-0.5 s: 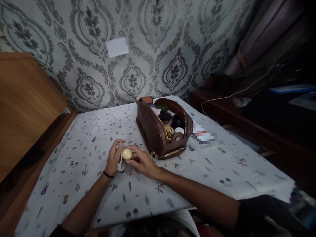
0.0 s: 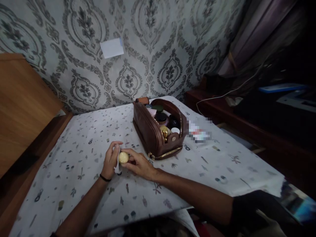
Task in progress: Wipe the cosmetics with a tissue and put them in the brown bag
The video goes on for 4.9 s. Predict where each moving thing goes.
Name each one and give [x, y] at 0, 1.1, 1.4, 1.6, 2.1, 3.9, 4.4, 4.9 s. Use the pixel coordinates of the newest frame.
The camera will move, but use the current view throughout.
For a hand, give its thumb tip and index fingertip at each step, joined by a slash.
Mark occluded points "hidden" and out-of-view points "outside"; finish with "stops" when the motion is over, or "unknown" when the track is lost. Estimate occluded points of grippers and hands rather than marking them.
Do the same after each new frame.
small cosmetic bottle with yellow cap: [123, 157] [125, 151] [127, 149] [125, 152] [125, 156] [155, 97] [153, 104] [153, 104]
left hand: [118, 144]/[122, 145] [117, 143]/[124, 148] [123, 146]/[124, 145] [120, 144]/[122, 149] [123, 148]/[129, 149] unknown
right hand: [121, 166]/[119, 153] [124, 157]/[126, 147] [125, 156]/[128, 148] [124, 159]/[125, 149] [126, 162]/[123, 153] [155, 99]/[153, 94] [154, 104]/[152, 105] [158, 98]/[151, 100]

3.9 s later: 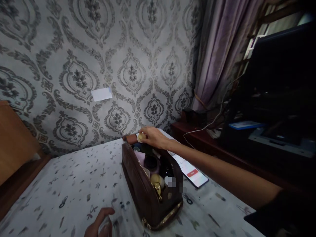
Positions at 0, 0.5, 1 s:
small cosmetic bottle with yellow cap: [141, 137] [140, 144] [140, 145]
right hand: [142, 139]/[139, 134] [141, 145]/[139, 146] [144, 139]/[138, 140]

